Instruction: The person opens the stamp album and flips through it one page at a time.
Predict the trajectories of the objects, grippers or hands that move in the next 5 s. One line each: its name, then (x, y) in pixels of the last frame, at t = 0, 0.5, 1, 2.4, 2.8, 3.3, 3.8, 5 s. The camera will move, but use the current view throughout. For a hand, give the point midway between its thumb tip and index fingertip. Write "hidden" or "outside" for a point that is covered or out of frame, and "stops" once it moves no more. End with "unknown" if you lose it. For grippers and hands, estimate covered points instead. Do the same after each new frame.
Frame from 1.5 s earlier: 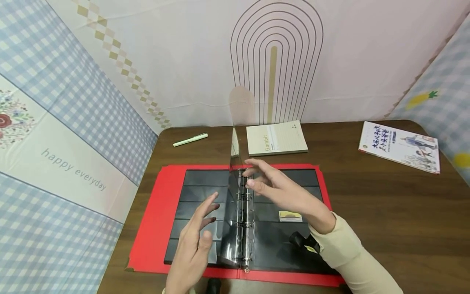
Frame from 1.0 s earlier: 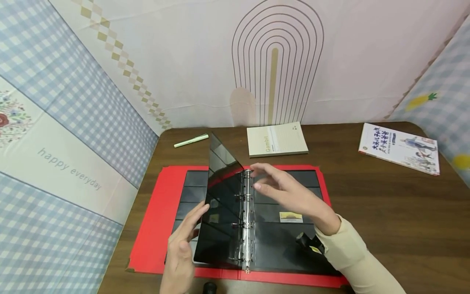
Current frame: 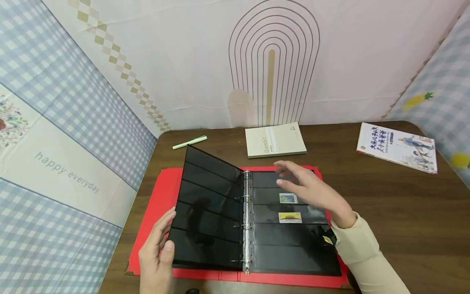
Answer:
left hand: (174, 222) (176, 223) (172, 224) (183, 234) (190, 239) stops
right hand: (277, 174) (288, 172) (295, 174) (303, 188) (304, 191) (304, 193) (306, 187) (321, 199)

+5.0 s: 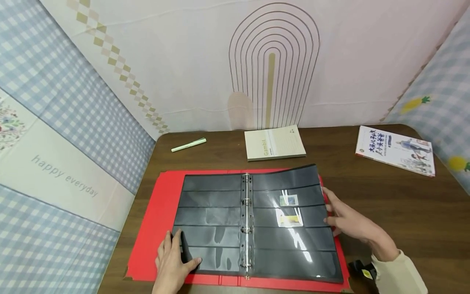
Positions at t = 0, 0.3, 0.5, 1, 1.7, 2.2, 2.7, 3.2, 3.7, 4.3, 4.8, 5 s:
black stamp album page with blue and yellow stamps: (292, 223) (293, 222) (292, 220) (292, 218) (287, 213) (284, 210) (278, 206) (272, 205) (264, 205) (256, 206) (247, 209) (242, 209)
right hand: (321, 202) (325, 198) (325, 196) (325, 192) (312, 184) (306, 179) (295, 172) (285, 170) (272, 170) (258, 172) (246, 176) (242, 175)

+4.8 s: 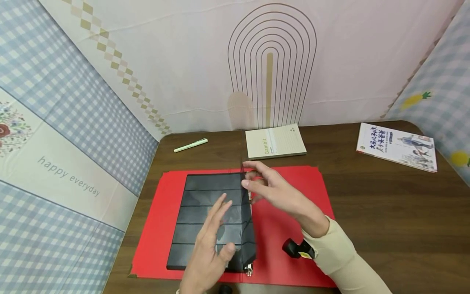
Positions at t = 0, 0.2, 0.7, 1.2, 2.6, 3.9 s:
black stamp album page with blue and yellow stamps: (246, 206) (241, 206) (234, 207) (223, 208) (208, 218) (209, 222)
left hand: (235, 218) (240, 224) (236, 230) (214, 226) (172, 228) (176, 235)
right hand: (244, 174) (241, 173) (232, 181) (220, 202) (280, 189) (292, 189)

